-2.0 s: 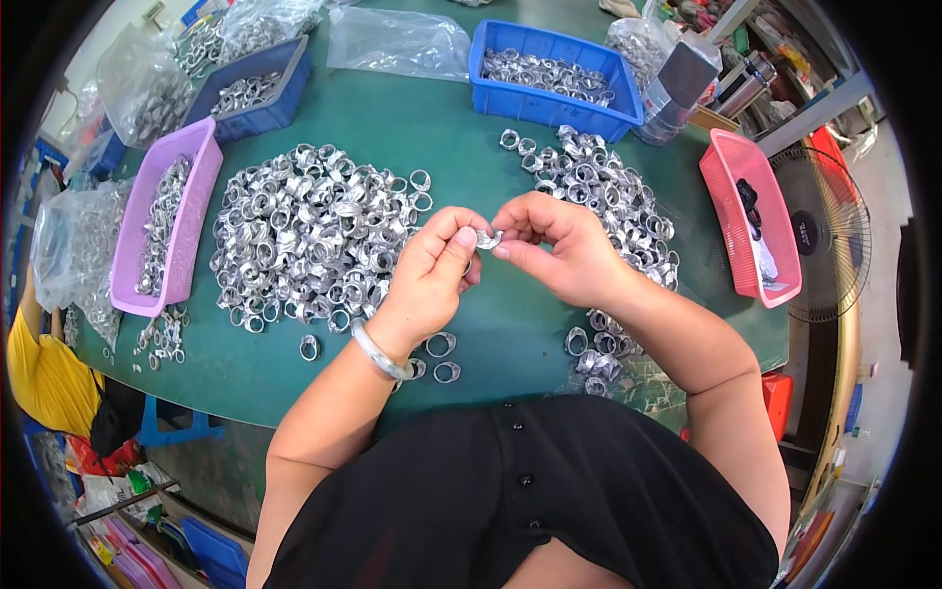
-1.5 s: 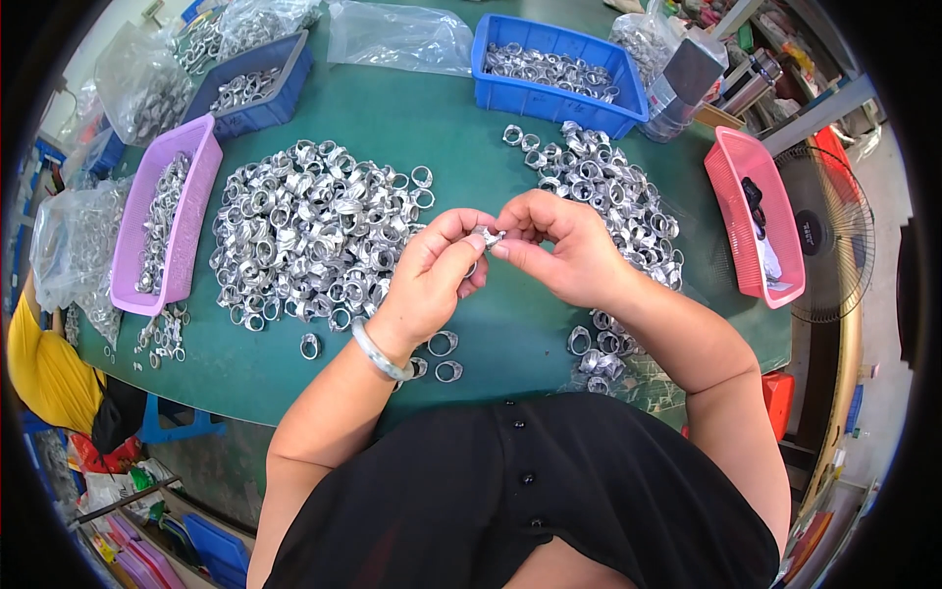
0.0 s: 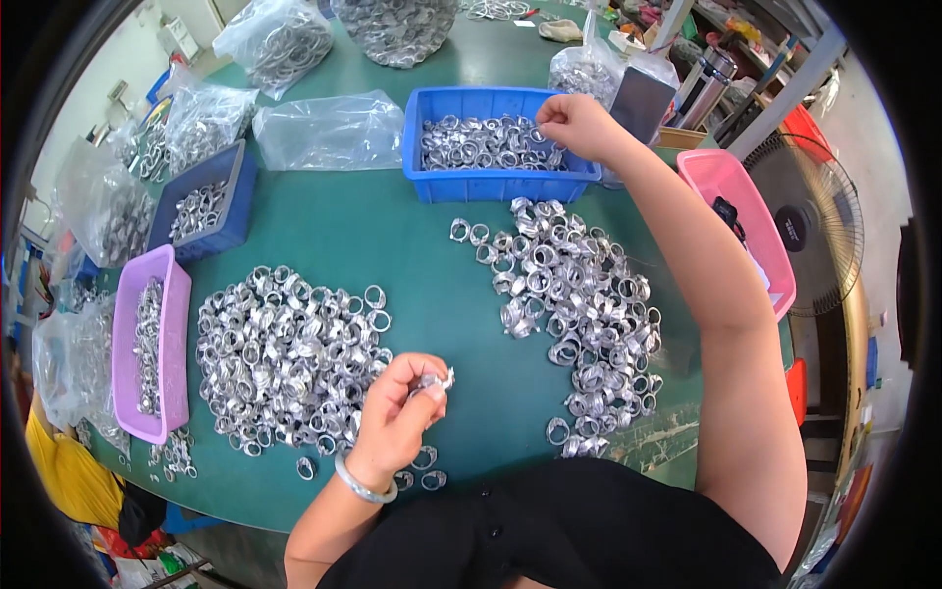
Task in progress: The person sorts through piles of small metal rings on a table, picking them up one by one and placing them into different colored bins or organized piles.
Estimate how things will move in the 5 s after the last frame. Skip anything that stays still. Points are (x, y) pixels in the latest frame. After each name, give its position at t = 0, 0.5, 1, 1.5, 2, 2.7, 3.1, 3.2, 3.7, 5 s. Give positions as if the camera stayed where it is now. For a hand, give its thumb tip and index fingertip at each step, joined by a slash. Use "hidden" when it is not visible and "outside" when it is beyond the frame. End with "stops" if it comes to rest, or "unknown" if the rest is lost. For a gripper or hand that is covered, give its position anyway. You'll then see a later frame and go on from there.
silver metal ring: hidden hidden (500, 132) (489, 126) (490, 141) (483, 152) (516, 132) hidden hidden hidden
right hand: (537, 135)/(534, 127) (515, 123)/(491, 121) (505, 130)/(489, 123) (496, 126)/(485, 123) (487, 142)/(478, 139) (492, 153)/(482, 145) (526, 130)/(516, 126) (527, 135)/(516, 135) (478, 124)/(474, 118) (470, 128)/(460, 131)

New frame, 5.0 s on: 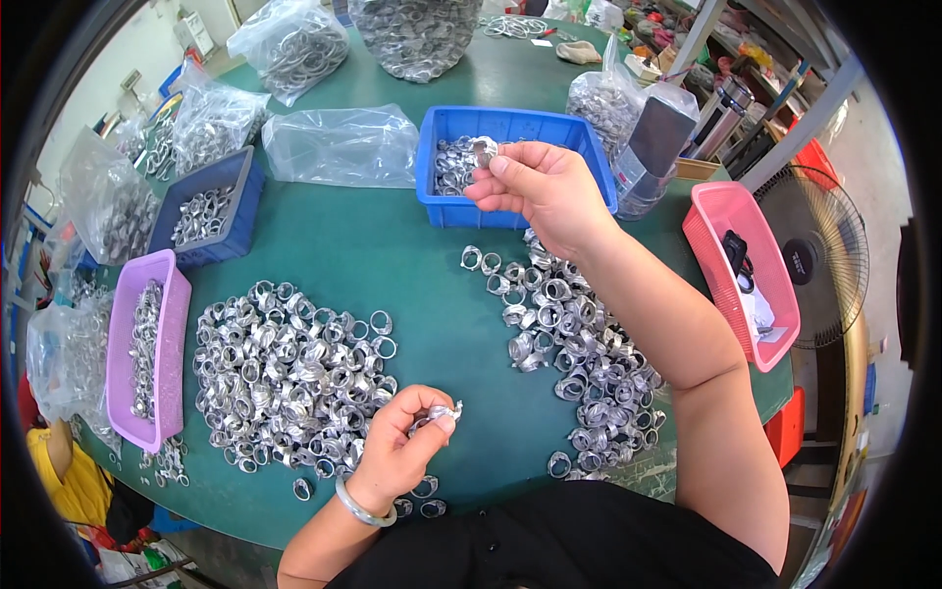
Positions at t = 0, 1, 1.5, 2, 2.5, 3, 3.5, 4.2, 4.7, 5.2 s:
silver metal ring with wide ridged face: (447, 412) (445, 410) (444, 409) (417, 384) (448, 427) (465, 441) (477, 438) (493, 429) (501, 438) (508, 446)
silver metal ring with patterned face: (484, 152) (487, 151) (516, 137) (478, 355) (485, 430) (500, 442) (507, 440) (511, 450) (515, 459) (523, 466)
right hand: (493, 157)/(481, 159) (493, 160)/(487, 159) (522, 145)/(523, 150) (492, 371)/(485, 371) (488, 451)/(483, 445) (501, 464)/(495, 462) (510, 465)/(495, 459) (509, 471)/(487, 456) (502, 486)/(490, 467) (522, 484)/(502, 469)

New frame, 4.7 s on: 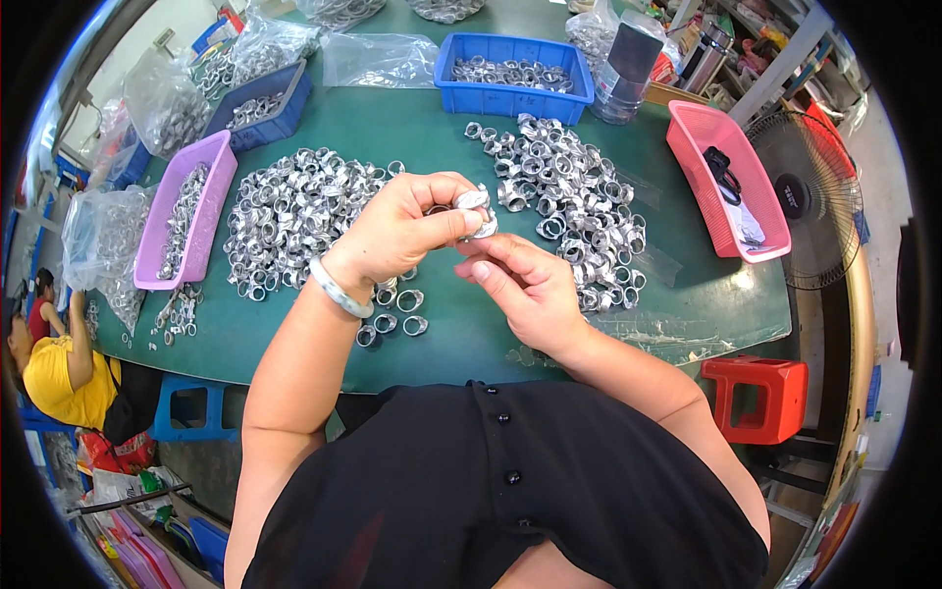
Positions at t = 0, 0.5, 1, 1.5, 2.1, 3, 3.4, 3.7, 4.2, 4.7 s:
silver metal ring with wide ridged face: (473, 199) (476, 198) (484, 205) (485, 209) (443, 201) (444, 235) (444, 232) (435, 223) stops
silver metal ring with patterned face: (484, 224) (489, 222) (494, 227) (494, 230) (543, 115) hidden hidden hidden hidden hidden
silver metal ring: hidden hidden hidden hidden hidden hidden (480, 55) (466, 77) (543, 64) hidden
left hand: (478, 220)/(488, 218) (483, 223)/(489, 221) (488, 226)/(486, 225) (488, 229)/(485, 228) (448, 218)/(449, 216) (448, 254)/(442, 242) (450, 249)/(440, 237) (442, 241)/(440, 235) stops
right hand: (475, 269)/(466, 248) (491, 258)/(475, 243) (507, 238)/(500, 218) (502, 237)/(495, 217) (542, 113)/(540, 107) (497, 67)/(483, 66) (487, 65)/(481, 61) (474, 77)/(467, 81) (534, 62)/(538, 64) (511, 70)/(521, 68)

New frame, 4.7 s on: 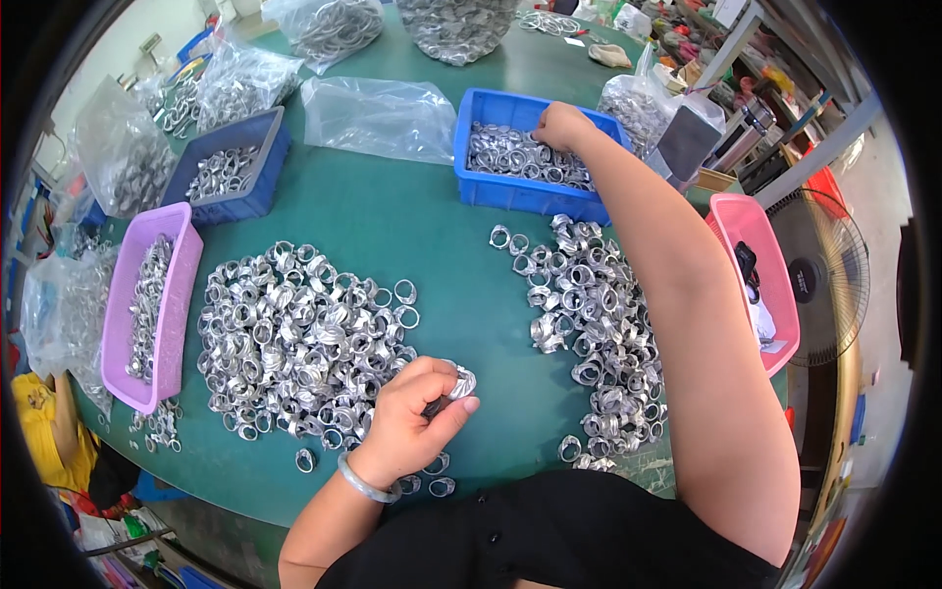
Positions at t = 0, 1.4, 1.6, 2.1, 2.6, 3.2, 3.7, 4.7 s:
silver metal ring with wide ridged face: (461, 383) (466, 350) (462, 362) (477, 384) (483, 387) (484, 389) (483, 392) (465, 380)
silver metal ring with wide face: hidden (494, 389) (495, 418) (519, 453) (526, 456) (524, 454) (521, 455) (533, 385)
left hand: (469, 403)/(464, 395) (490, 421)/(490, 404) (487, 438)/(491, 432) (507, 467)/(517, 458) (519, 471)/(527, 460) (518, 471)/(521, 462) (521, 477)/(529, 464) (491, 458)/(495, 453)
right hand: (533, 136)/(542, 133) (495, 399)/(489, 374) (498, 436)/(495, 407) (518, 469)/(522, 438) (528, 470)/(529, 440) (522, 464)/(531, 440) (522, 466)/(525, 439) (545, 386)/(541, 368)

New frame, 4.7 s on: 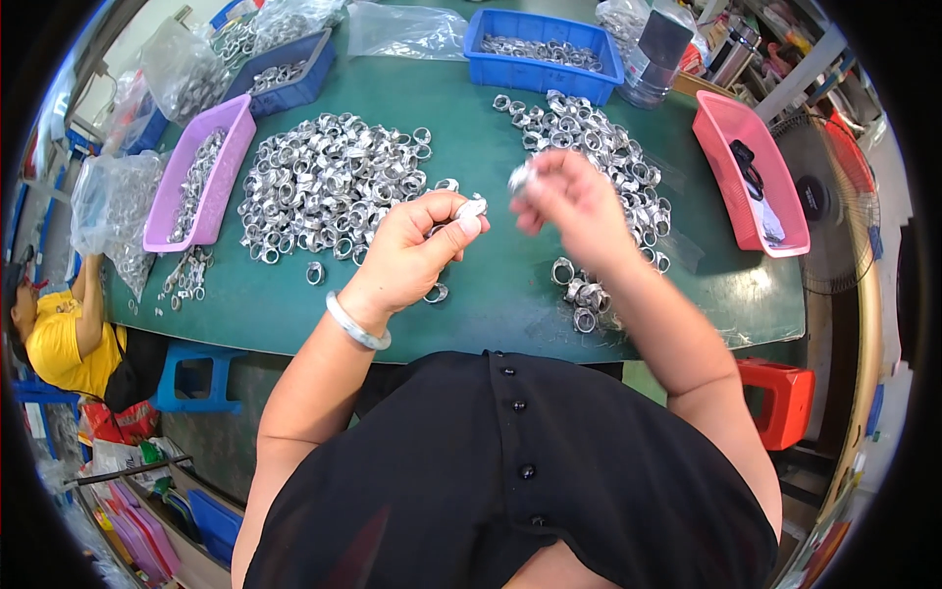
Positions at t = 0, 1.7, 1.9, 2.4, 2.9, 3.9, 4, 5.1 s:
silver metal ring with wide ridged face: (471, 209) (449, 186) stops
silver metal signet ring: hidden (422, 234) (454, 233) (475, 243) (487, 239) (486, 250) (486, 250) (492, 255)
left hand: (477, 223)/(484, 230) (429, 224)/(444, 181) (467, 244)/(451, 178) (486, 257)/(485, 221) (485, 248)/(490, 217) (484, 266)/(482, 239) (483, 265)/(481, 240) (490, 272)/(480, 224)
right hand: (530, 176)/(529, 168) (517, 83)/(517, 75) (481, 246)/(470, 229) (500, 250)/(486, 241) (505, 238)/(496, 237) (505, 257)/(489, 234) (504, 259)/(488, 235) (509, 268)/(493, 237)

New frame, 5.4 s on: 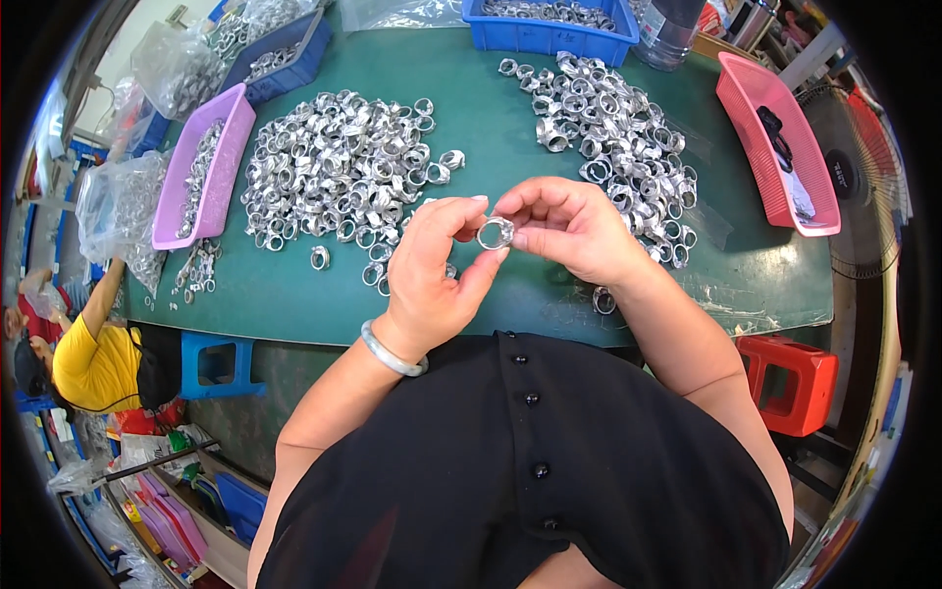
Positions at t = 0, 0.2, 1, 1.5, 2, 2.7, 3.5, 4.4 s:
silver metal signet ring: (496, 233) (449, 219) (430, 202) stops
left hand: (489, 249)/(479, 198) (452, 236)/(441, 198) (422, 243)/(418, 198) (495, 261)/(490, 236) (497, 249)/(496, 226) (502, 252)/(487, 217) (502, 251)/(488, 223) (497, 266)/(476, 205)
right hand: (518, 234)/(501, 208) (555, 175)/(545, 158) (574, 265)/(581, 238) (512, 254)/(493, 192) (511, 258)/(492, 194) (513, 243)/(504, 231) (514, 239)/(501, 231) (524, 243)/(509, 223)

